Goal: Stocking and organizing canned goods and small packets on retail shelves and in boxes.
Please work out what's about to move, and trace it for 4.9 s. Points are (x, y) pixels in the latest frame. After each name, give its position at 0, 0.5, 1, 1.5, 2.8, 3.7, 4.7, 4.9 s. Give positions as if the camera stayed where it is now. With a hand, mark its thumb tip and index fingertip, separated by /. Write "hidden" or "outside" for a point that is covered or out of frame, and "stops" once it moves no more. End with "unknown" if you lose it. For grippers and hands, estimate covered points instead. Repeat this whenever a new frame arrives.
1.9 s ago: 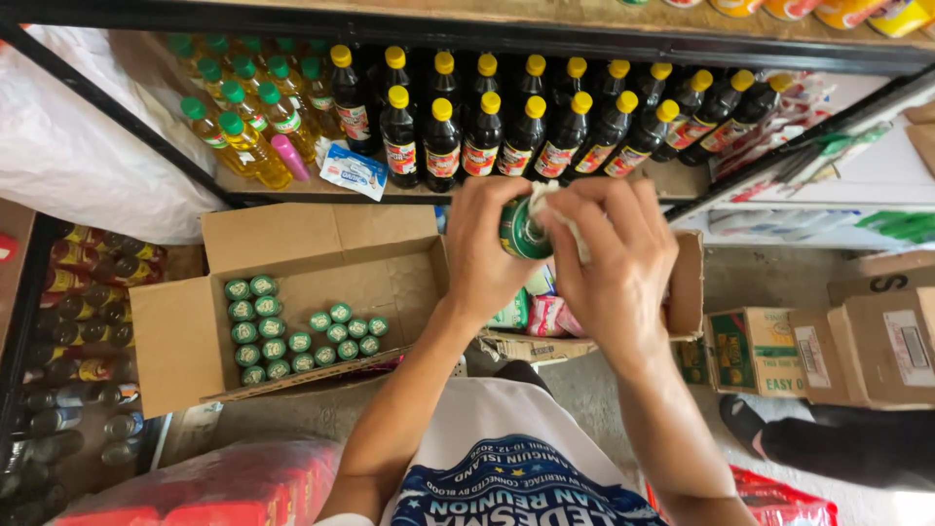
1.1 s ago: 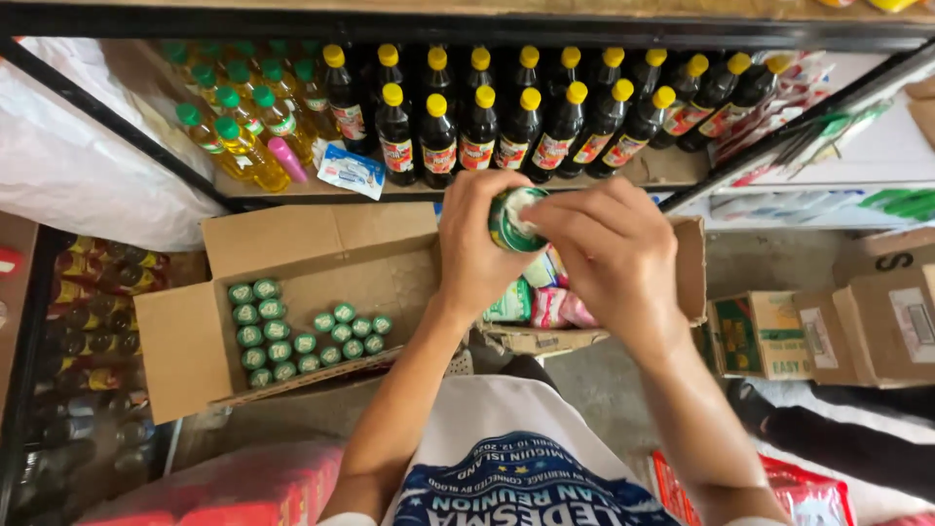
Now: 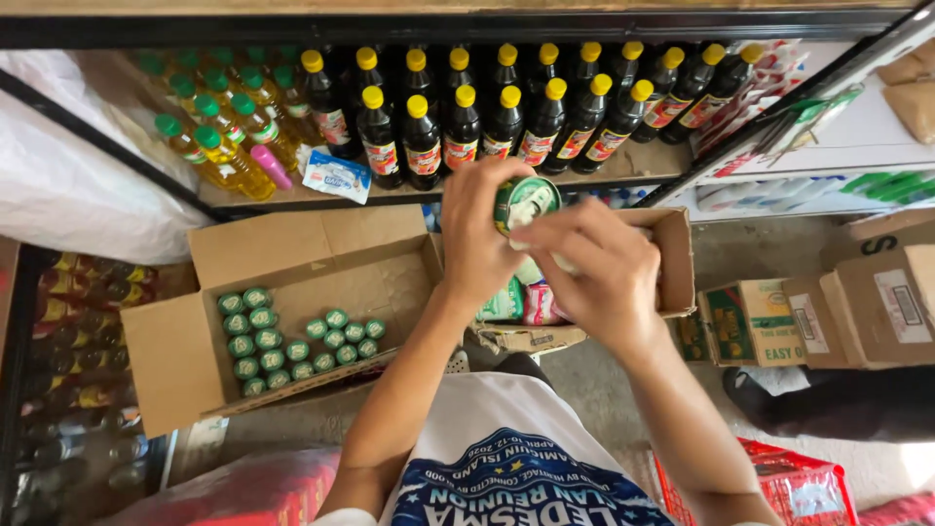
green Mega sardine can: (526, 207) (522, 224) (518, 211) (516, 210) (486, 194) (481, 199) (489, 205) (509, 184)
white wipe cloth: (526, 225) (536, 204) (530, 207) (524, 230) (492, 218) (474, 237) (516, 225) (508, 231)
left hand: (545, 213)/(530, 178) (543, 220)/(527, 187) (539, 208)/(524, 176) (541, 209)/(524, 174) (447, 152)/(486, 166) (452, 155)/(492, 168) (459, 155)/(496, 170) (493, 137)/(509, 151)
right hand: (538, 234)/(529, 246) (549, 208)/(544, 237) (543, 211)/(523, 220) (534, 237)/(530, 245) (514, 213)/(502, 230) (508, 229)/(513, 243) (530, 223)/(529, 231) (520, 230)/(524, 227)

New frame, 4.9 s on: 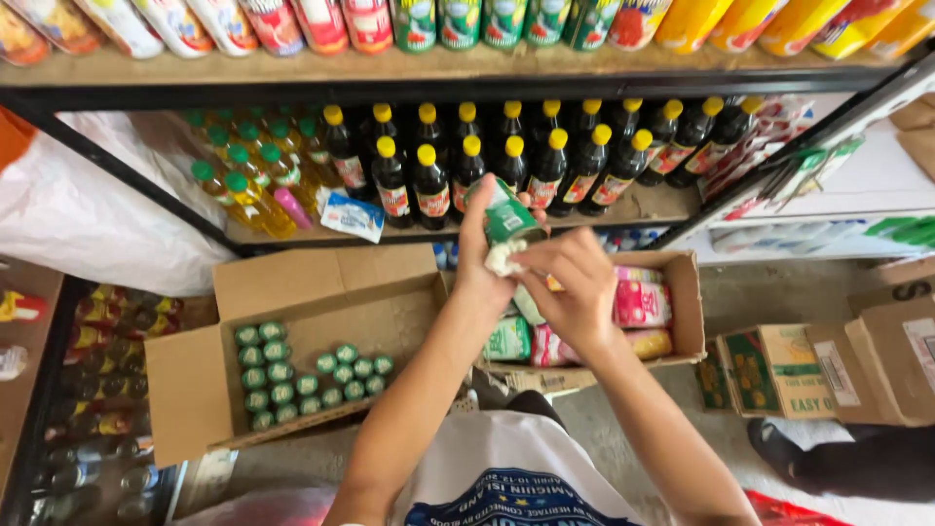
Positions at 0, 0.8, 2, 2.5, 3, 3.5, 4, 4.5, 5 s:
green Mega sardine can: (510, 219) (602, 36) outside outside outside outside outside outside outside
white wipe cloth: (504, 260) (621, 85) (603, 73) (610, 68) (605, 78) stops
green Mega sardine can: (593, 23) (593, 23) (593, 23) outside outside outside outside hidden hidden
left hand: (494, 178)/(510, 190) (616, 66)/(583, 3) (592, 70)/(612, 28) (605, 20)/outside outside outside outside outside outside
right hand: (516, 259)/(519, 256) (619, 94)/(634, 39) (607, 78)/(599, 56) (609, 79)/(604, 72) (609, 85)/(604, 81) stops

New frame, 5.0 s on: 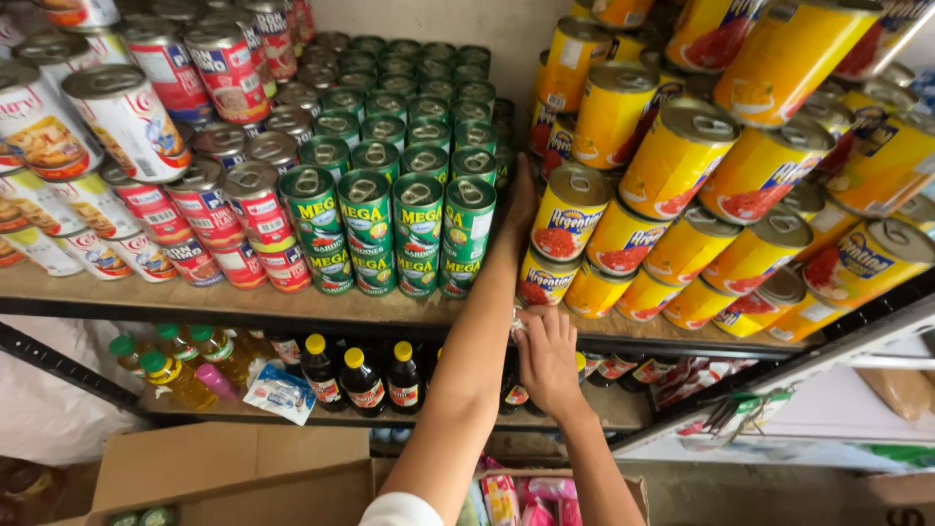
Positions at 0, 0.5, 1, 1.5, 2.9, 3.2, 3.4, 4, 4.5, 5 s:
white wipe cloth: (517, 321) (515, 323) (512, 314) (511, 309) hidden hidden hidden hidden outside (436, 492)
green Mega sardine can: outside outside outside outside outside outside (230, 525) outside outside outside
left hand: (524, 144)/(539, 157) (505, 180)/(505, 179) (519, 165)/(520, 162) (510, 195)/(513, 189) outside/(279, 515) (302, 516)/(297, 503) (281, 505)/(281, 505) (276, 489)/(281, 468) (419, 463)/(430, 442) (424, 465)/(430, 428)

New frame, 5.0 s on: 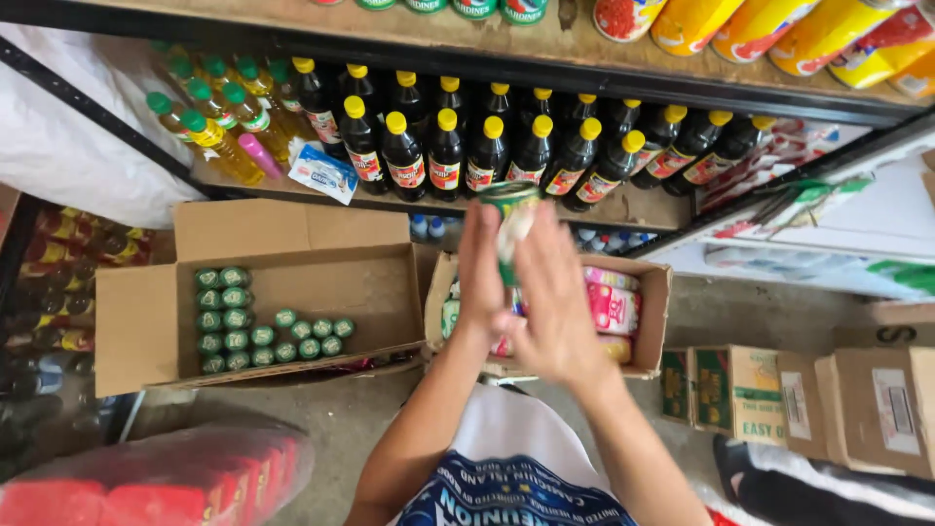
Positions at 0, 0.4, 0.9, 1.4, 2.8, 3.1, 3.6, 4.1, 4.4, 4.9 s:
white wipe cloth: (516, 228) (486, 192) (494, 185) (500, 212) (485, 295) (461, 292) (488, 258) (471, 232) (500, 202) (489, 231)
green Mega sardine can: (510, 226) (438, 195) (413, 241) (414, 233) (462, 267) (443, 258) (412, 261) (407, 224) (424, 231) (450, 207)
left hand: (499, 208)/(497, 189) (472, 189)/(479, 167) (481, 209)/(512, 191) (479, 206)/(486, 179) (492, 232)/(531, 206) (484, 218)/(521, 225) (478, 223)/(517, 210) (453, 190)/(490, 194) (478, 191)/(515, 189) (479, 193)/(514, 188)
right hand: (495, 327)/(513, 226) (451, 291)/(482, 194) (464, 285)/(496, 178) (498, 254)/(506, 221) (522, 283)/(513, 286) (482, 302)/(478, 309) (491, 254)/(498, 250) (474, 243)/(478, 243) (507, 203)/(507, 208) (476, 241)/(489, 238)

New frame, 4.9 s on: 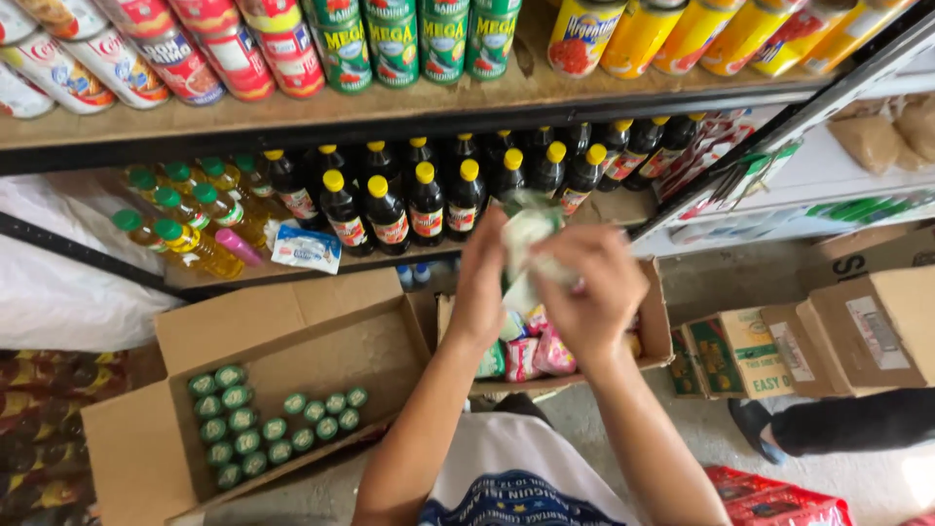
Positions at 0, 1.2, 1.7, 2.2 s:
white wipe cloth: (529, 251) (517, 295) (554, 245) (556, 226)
green Mega sardine can: (529, 234) (520, 240) (540, 274) (541, 278)
left hand: (500, 222)/(525, 210) (505, 219)/(539, 221) (536, 243)/(552, 219) (532, 246)/(546, 225)
right hand: (521, 263)/(530, 258) (530, 287)/(538, 286) (561, 248)/(570, 245) (560, 237)/(564, 231)

